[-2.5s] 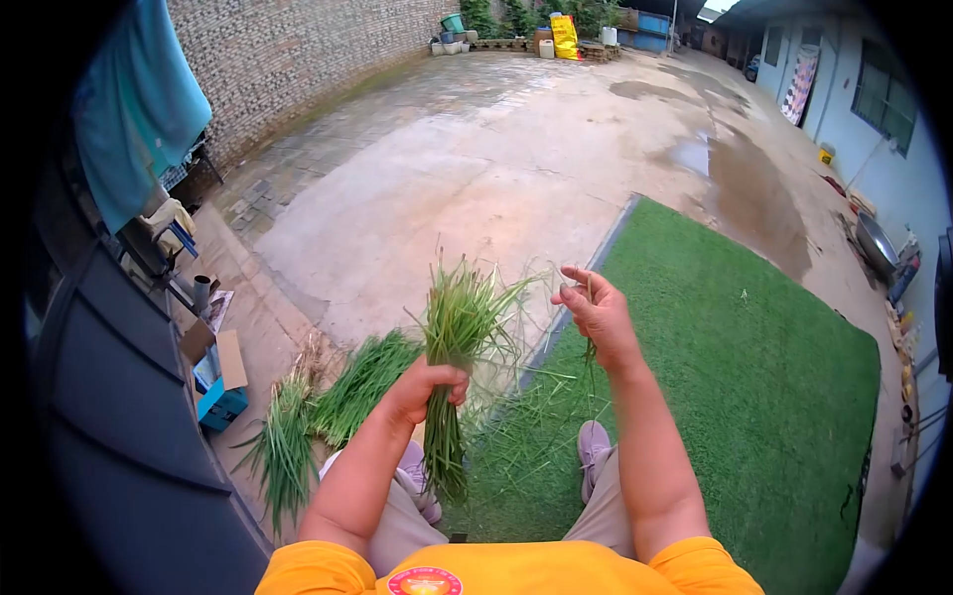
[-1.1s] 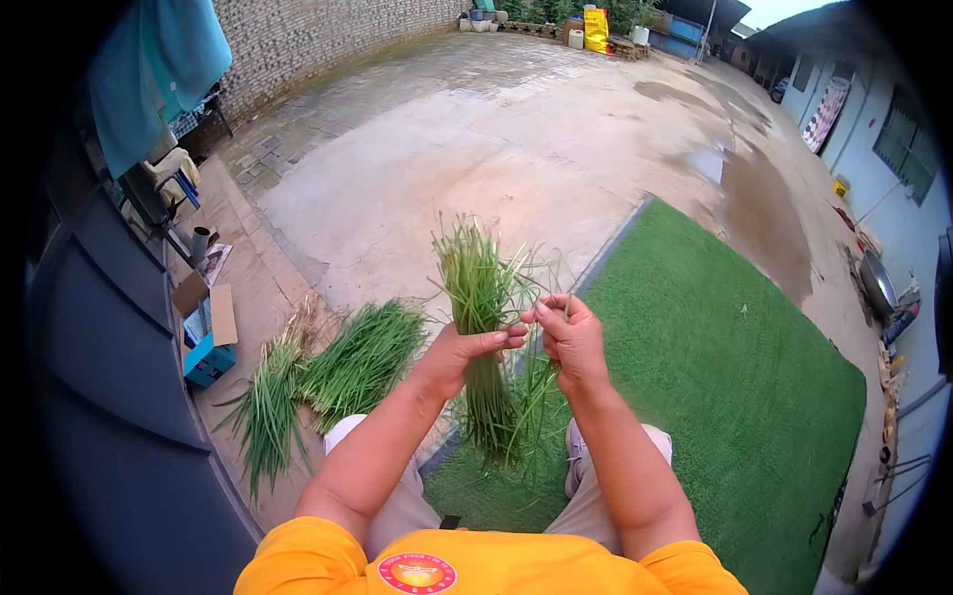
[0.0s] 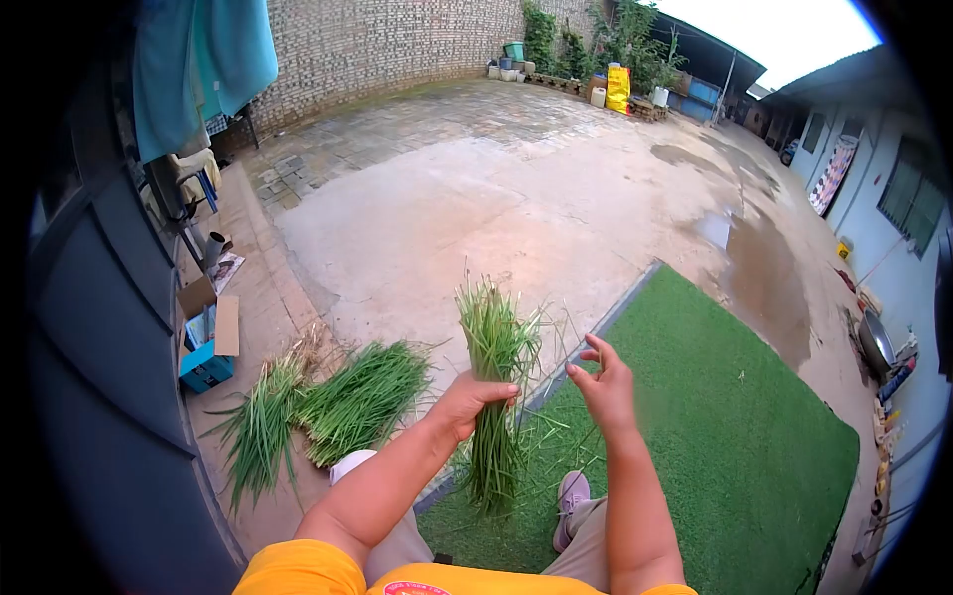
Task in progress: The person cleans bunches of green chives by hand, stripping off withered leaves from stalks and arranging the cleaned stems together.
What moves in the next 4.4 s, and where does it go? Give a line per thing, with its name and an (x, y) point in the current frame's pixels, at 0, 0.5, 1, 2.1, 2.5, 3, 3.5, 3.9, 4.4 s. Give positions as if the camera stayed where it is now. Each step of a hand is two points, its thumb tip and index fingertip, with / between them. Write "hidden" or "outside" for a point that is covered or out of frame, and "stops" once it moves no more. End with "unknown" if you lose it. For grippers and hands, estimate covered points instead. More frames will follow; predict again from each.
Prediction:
large bunch of green chives: (494, 390) (496, 393) (477, 396) (462, 373) (476, 385) (495, 399) (482, 390) (468, 384) (452, 380)
small bunch of chive stalks: hidden hidden (598, 400) (649, 389) (615, 378) (571, 408) (613, 392) (582, 413) (604, 400)
left hand: (515, 387)/(512, 378) (515, 390)/(523, 376) (497, 389)/(500, 387) (483, 363)/(485, 354) (488, 379)/(501, 367) (508, 404)/(518, 394) (495, 378)/(491, 385) (480, 373)/(478, 382) (461, 366)/(459, 379)
right hand: (572, 364)/(586, 344) (524, 368)/(523, 373) (638, 333)/(630, 331) (686, 350)/(678, 347) (641, 334)/(631, 333) (570, 345)/(569, 350) (639, 332)/(632, 336) (557, 362)/(556, 346) (589, 335)/(590, 334)

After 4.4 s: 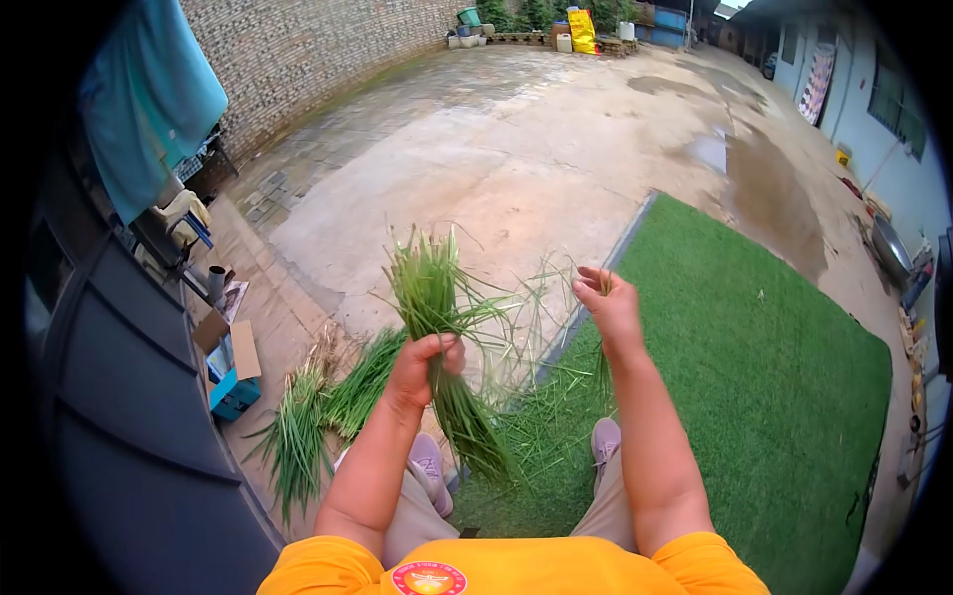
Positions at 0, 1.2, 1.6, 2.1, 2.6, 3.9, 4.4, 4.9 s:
large bunch of green chives: (439, 350) (444, 349) (438, 349) (400, 335) (454, 349) (394, 334) (458, 351) (493, 364)
small bunch of chive stalks: (603, 342) (573, 373) (591, 360) (674, 357) (558, 368) hidden (596, 339) (553, 353)
left hand: (445, 334)/(446, 347) (457, 340)/(457, 339) (453, 339)/(453, 333) (394, 320)/(402, 324) (455, 350)/(473, 336) (383, 302)/(389, 296) (475, 335)/(477, 331) (518, 362)/(522, 347)
right hand: (574, 278)/(576, 276) (522, 320)/(524, 323) (545, 317)/(550, 318) (663, 282)/(663, 285) (536, 308)/(530, 303) unknown

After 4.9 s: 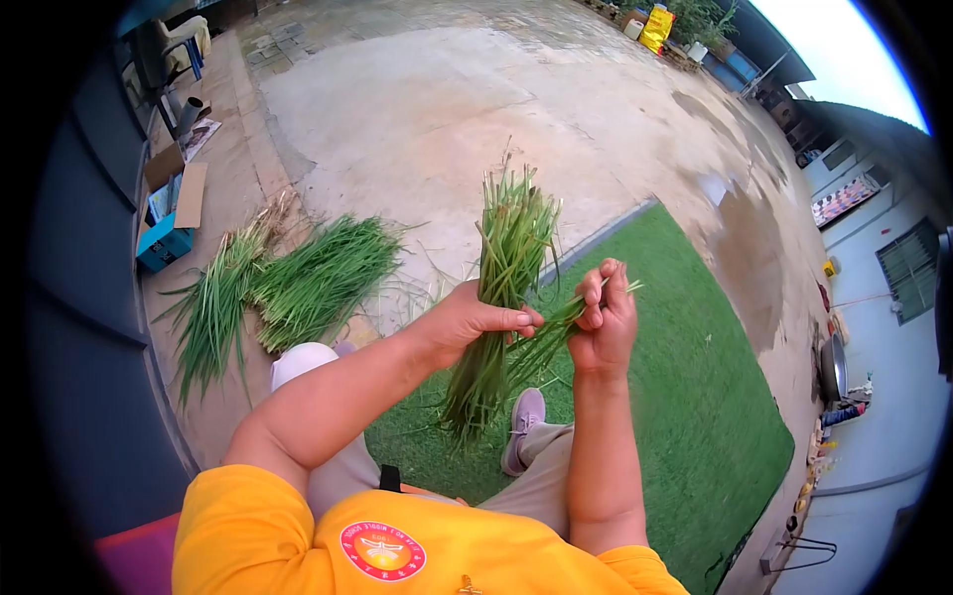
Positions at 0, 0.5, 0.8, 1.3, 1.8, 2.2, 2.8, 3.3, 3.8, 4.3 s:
large bunch of green chives: (496, 309) (479, 299) (470, 297) (473, 294) (487, 305) (480, 311) (485, 298) (461, 269) (441, 279) (470, 305)
small bunch of chive stalks: (561, 323) (528, 321) (528, 327) (533, 334) (534, 338) (537, 346) (540, 345) (566, 324) (608, 308) (560, 306)
left hand: (528, 319)/(531, 302) (505, 299)/(507, 284) (492, 296)/(497, 283) (499, 305)/(510, 284) (518, 327)/(525, 301) (510, 326)/(519, 307) (516, 327)/(526, 296) (476, 285)/(481, 261) (456, 272)/(471, 258) (483, 317)/(501, 296)
right hand: (625, 268)/(610, 271) (555, 263)/(547, 250) (558, 263)/(548, 253) (567, 272)/(555, 259) (575, 279)/(560, 265) (577, 283)/(562, 268) (574, 280)/(560, 269) (606, 275)/(594, 262) (661, 268)/(647, 262) (544, 261)/(560, 236)

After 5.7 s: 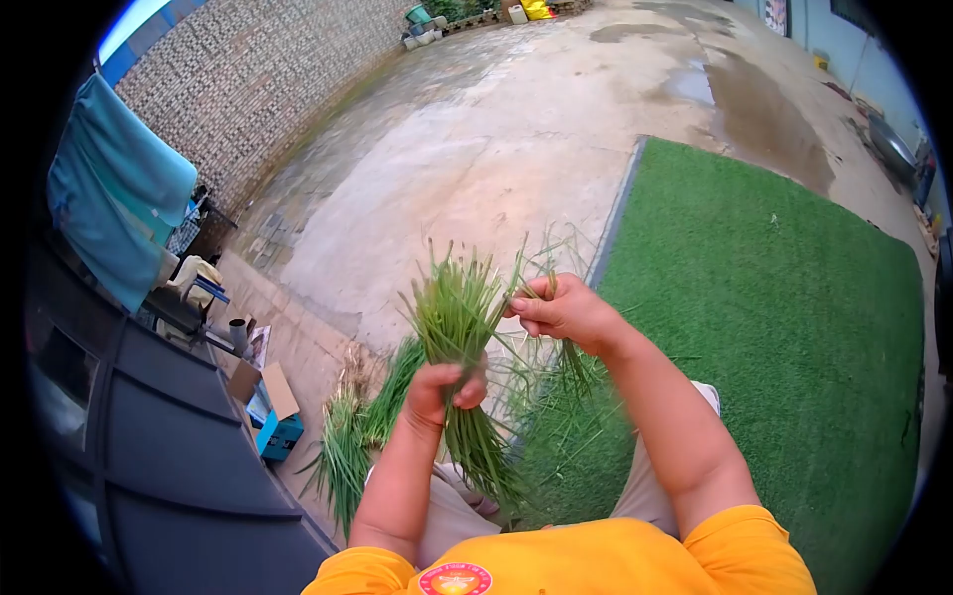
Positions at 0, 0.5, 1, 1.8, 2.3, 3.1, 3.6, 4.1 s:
large bunch of green chives: (457, 375) (425, 378) (438, 385) (367, 359) (378, 354) (479, 337) (478, 362) (482, 371)
small bunch of chive stalks: (567, 347) (623, 302) (599, 321) (630, 303) (641, 309) (542, 368) (542, 376) (553, 383)
left hand: (454, 367)/(482, 356) (419, 373)/(446, 359) (442, 380)/(464, 363) (353, 333)/(363, 332) (371, 331)/(378, 321) (501, 349)/(495, 321) (497, 359)/(501, 328) (500, 357)/(510, 342)
right hand: (510, 304)/(506, 309) (587, 242)/(583, 250) (544, 271)/(553, 280) (652, 212)/(642, 217) (667, 215)/(659, 221) (514, 306)/(514, 318) (503, 341)/(511, 338) (512, 349)/(519, 349)

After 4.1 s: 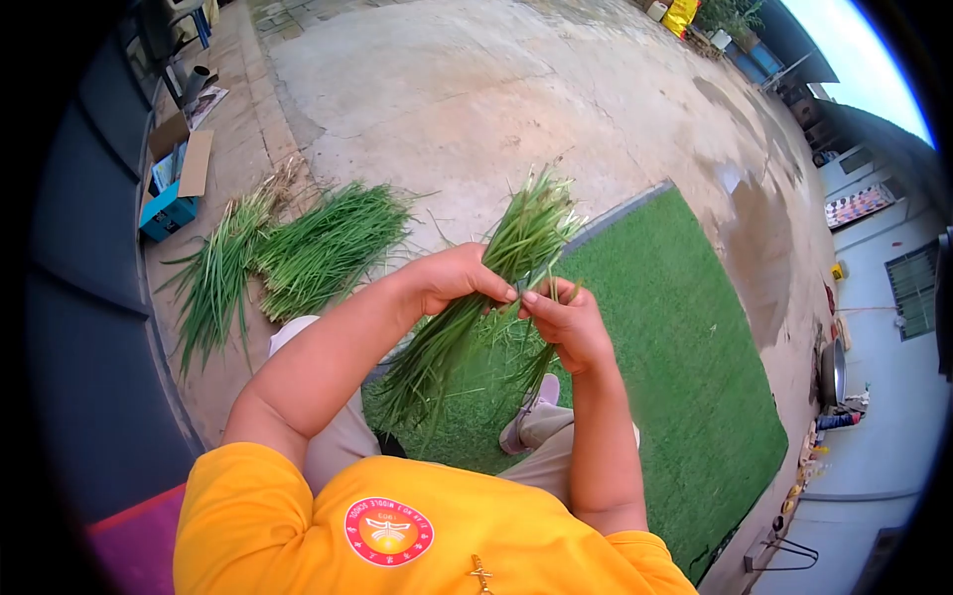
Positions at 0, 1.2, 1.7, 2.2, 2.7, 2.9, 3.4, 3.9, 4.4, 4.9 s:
large bunch of green chives: (479, 295) (466, 269) (400, 229) (393, 223) (391, 225) (394, 223) (504, 292) (528, 312) (499, 269) (465, 258)
small bunch of chive stalks: (545, 354) (560, 353) (616, 341) (622, 335) (617, 337) (624, 329) (621, 313) (622, 318) (637, 322) (673, 323)
left hand: (514, 296)/(526, 286) (485, 300)/(507, 278) (432, 225)/(437, 214) (424, 201)/(427, 197) (426, 203)/(426, 197) (432, 205)/(432, 198) (534, 300)/(535, 282) (561, 323)/(562, 310) (524, 279)/(524, 260) (494, 246)/(499, 233)
right hand: (528, 296)/(531, 299) (571, 293)/(571, 292) (677, 282)/(675, 282) (678, 280)/(672, 271) (691, 280)/(682, 275) (696, 285)/(689, 281) (697, 300)/(696, 294) (691, 297)/(690, 291) (713, 306)/(710, 298) (741, 313)/(735, 298)

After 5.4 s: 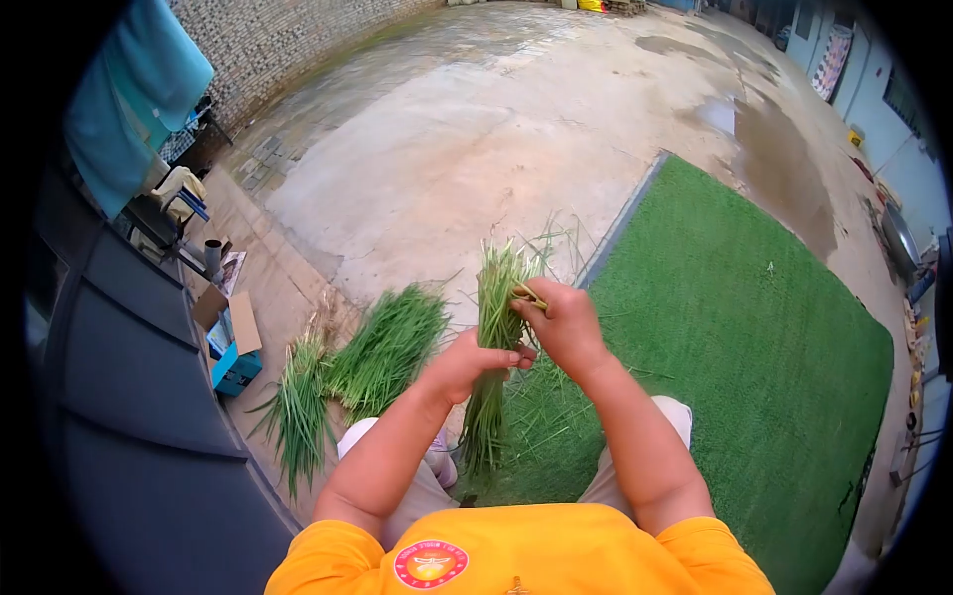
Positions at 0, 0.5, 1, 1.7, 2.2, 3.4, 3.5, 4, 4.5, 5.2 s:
large bunch of green chives: (493, 354) (490, 367) (482, 357) (489, 332) (391, 307) (514, 351) (513, 349) (491, 344) (468, 341) (465, 332)
small bunch of chive stalks: (554, 320) (604, 325) (595, 341) (579, 354) (617, 346) (576, 357) (574, 363) (567, 364) (625, 337) (613, 331)
left hand: (515, 356)/(523, 334) (512, 368)/(523, 353) (506, 348)/(507, 333) (493, 312)/(500, 309) (381, 269)/(383, 273) (544, 345)/(540, 322) (539, 339)/(538, 316) (511, 330)/(512, 322) (486, 324)/(485, 311) (487, 316)/(487, 306)
right hand: (519, 308)/(522, 285) (597, 248)/(594, 256) (548, 291)/(561, 301) (564, 289)/(554, 297) (639, 262)/(626, 262) (534, 306)/(542, 300) (543, 300)/(548, 297) (564, 287)/(562, 294) (606, 259)/(607, 274) (621, 248)/(617, 259)

